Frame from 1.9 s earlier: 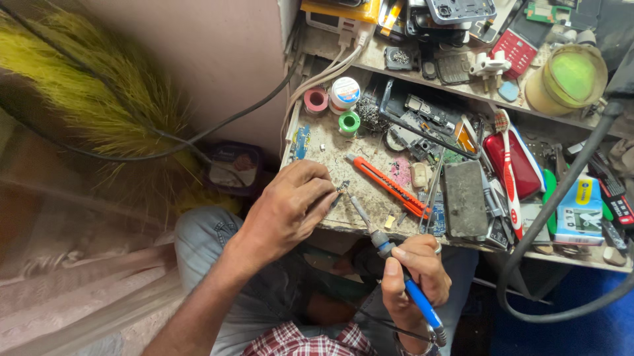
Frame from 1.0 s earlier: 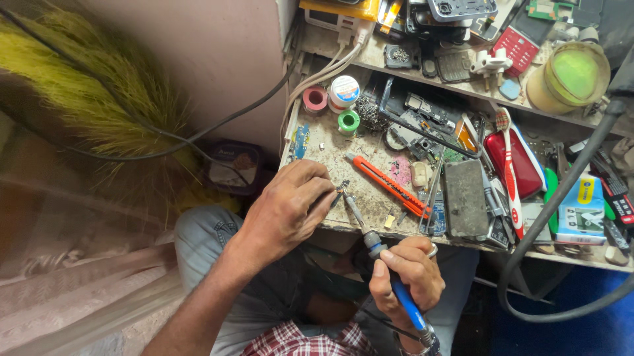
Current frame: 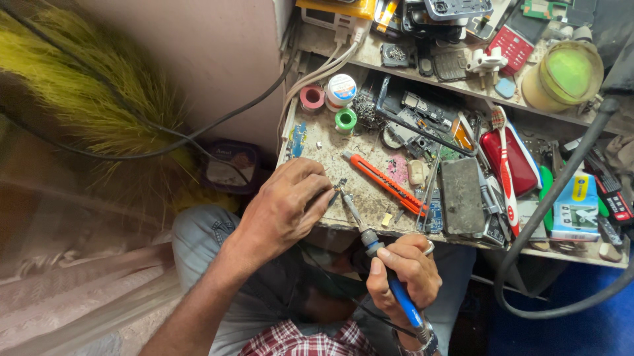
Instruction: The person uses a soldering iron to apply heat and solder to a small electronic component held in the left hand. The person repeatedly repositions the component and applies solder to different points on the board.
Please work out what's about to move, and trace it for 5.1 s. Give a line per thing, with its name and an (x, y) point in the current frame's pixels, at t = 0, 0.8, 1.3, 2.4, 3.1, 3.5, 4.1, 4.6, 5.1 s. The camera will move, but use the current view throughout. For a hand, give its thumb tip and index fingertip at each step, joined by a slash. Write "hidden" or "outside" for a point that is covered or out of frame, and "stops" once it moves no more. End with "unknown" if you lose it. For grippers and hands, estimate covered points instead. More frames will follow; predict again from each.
blue soldering iron: (376, 250) (386, 252) (393, 251) (383, 250) stops
right hand: (375, 257)/(381, 253) (385, 256)/(394, 249) (394, 256)/(402, 248) (383, 254)/(390, 248) (375, 259)/(381, 254) (375, 258)/(382, 254) (383, 257)/(391, 251) (376, 258)/(383, 253) (378, 257)/(383, 251)

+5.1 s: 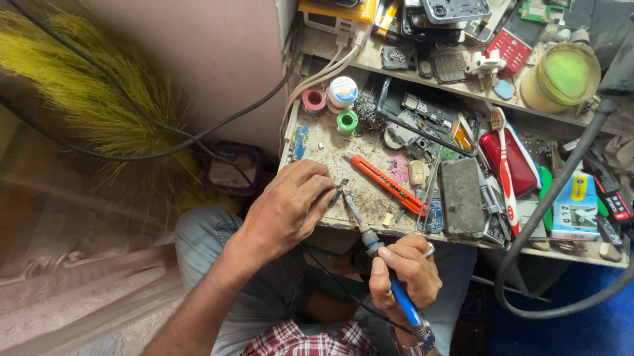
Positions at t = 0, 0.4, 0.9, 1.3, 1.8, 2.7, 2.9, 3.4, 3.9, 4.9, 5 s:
blue soldering iron: (377, 251) (377, 251) (377, 251) (388, 252) (394, 251) (487, 283) (447, 264) (390, 210) (384, 207) (412, 207) (413, 207)
small dark circuit board: (339, 191) (338, 191) (338, 191) (339, 193) (339, 193) (339, 193) (339, 193) (345, 193) (335, 181) (359, 195) (359, 194)
left hand: (333, 198)/(330, 186) (334, 198)/(330, 185) (331, 198)/(330, 185) (331, 194)/(331, 182) (334, 199)/(333, 185) (368, 171)/(383, 153) (325, 207)/(323, 196) (342, 220)/(336, 210) (330, 212)/(330, 198) (350, 230)/(349, 213) (350, 231)/(350, 214)
right hand: (378, 257)/(383, 251) (378, 256)/(382, 253) (378, 256)/(382, 252) (390, 257)/(399, 249) (400, 259)/(409, 248) (458, 290)/(471, 283) (414, 262)/(425, 263) (359, 222)/(368, 217) (351, 224)/(361, 218) (364, 220)/(397, 218) (366, 219)/(398, 216)

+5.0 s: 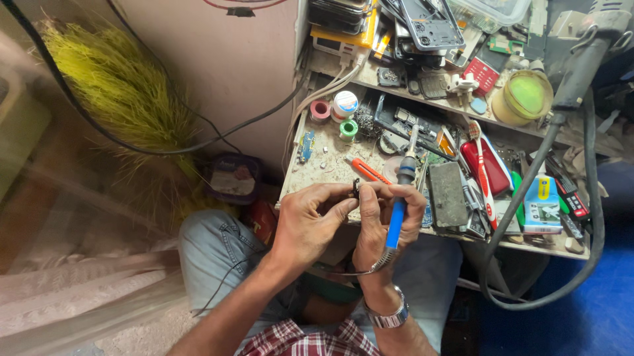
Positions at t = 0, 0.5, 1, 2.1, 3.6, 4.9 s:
blue soldering iron: (404, 180) (409, 181) (414, 181) (418, 177) (404, 175) (402, 195)
small dark circuit board: (355, 188) (359, 191) (360, 192) (356, 193) (356, 199) (350, 208)
left hand: (352, 203)/(351, 189) (355, 205)/(356, 194) (357, 208)/(358, 193) (352, 208)/(356, 194) (347, 213)/(353, 198) (343, 211)/(354, 204)
right hand: (365, 193)/(392, 188) (367, 194)/(399, 186) (368, 195)/(401, 184) (384, 196)/(408, 180) (363, 201)/(392, 183) (365, 205)/(377, 211)

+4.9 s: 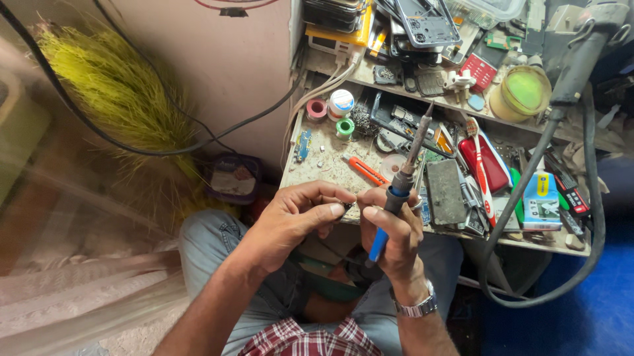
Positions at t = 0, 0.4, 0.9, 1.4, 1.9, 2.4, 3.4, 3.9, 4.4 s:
blue soldering iron: (398, 193) (405, 196) (404, 195) (406, 183) (397, 191) (427, 191) (315, 208) (292, 215) (292, 207)
small dark circuit board: (348, 206) (350, 204) (346, 214) (340, 209) (321, 205) (263, 207) (270, 202) stops
left hand: (339, 209)/(351, 202) (341, 213)/(352, 197) (331, 227)/(352, 200) (342, 220)/(346, 205) (320, 211)/(325, 211) (262, 209)/(266, 216) (267, 201)/(268, 210) (268, 201)/(272, 207) (263, 198)/(271, 207)
right hand: (361, 203)/(373, 210) (364, 206)/(379, 212) (363, 207)/(378, 213) (360, 213)/(391, 206) (352, 228)/(384, 215) (389, 207)/(408, 205) (297, 232)/(297, 223) (276, 231)/(275, 229) (275, 225)/(273, 221)

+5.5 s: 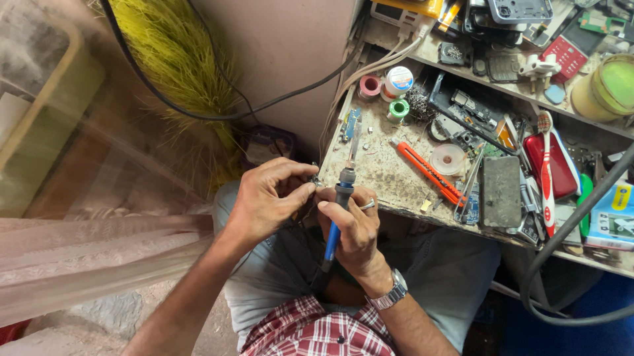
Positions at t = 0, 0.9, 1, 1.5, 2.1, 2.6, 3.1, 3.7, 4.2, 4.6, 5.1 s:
blue soldering iron: (345, 189) (346, 171) (347, 171) (421, 190) (459, 160) (554, 153) (503, 141) (508, 146) (484, 175) (404, 192) (394, 196)
orange utility knife: (431, 172) (431, 172) (431, 172) (431, 172) (414, 168) (479, 160) (460, 147) (455, 150) (431, 194) (362, 203) (352, 201)
right hand: (320, 204)/(325, 202) (319, 193)/(330, 184) (319, 194)/(331, 182) (383, 201)/(400, 206) (418, 181)/(436, 170) (471, 172)/(512, 165) (467, 162)/(479, 156) (463, 167)/(486, 158) (433, 207)/(464, 193) (375, 219)/(392, 209) (378, 224)/(379, 216)

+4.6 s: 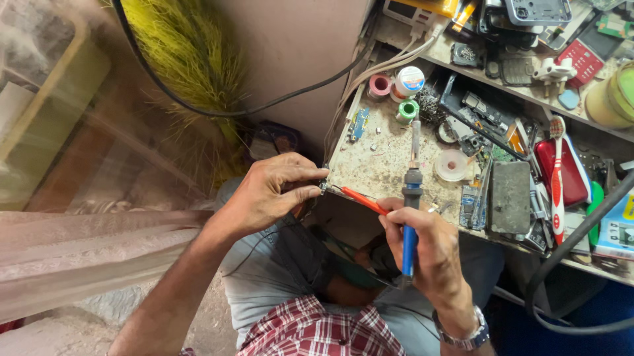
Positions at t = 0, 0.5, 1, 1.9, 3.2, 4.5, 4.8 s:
blue soldering iron: (412, 193) (401, 197) (406, 199) (398, 199) (398, 201) (473, 213) (410, 211)
orange utility knife: (369, 203) (359, 201) (362, 202) (357, 202) (357, 202) (440, 181) (454, 199)
right hand: (381, 220)/(399, 210) (384, 225)/(386, 216) (387, 223)/(391, 220) (385, 230)/(384, 222) (385, 230)/(383, 224) (433, 214)/(448, 218) (380, 221)/(392, 218)

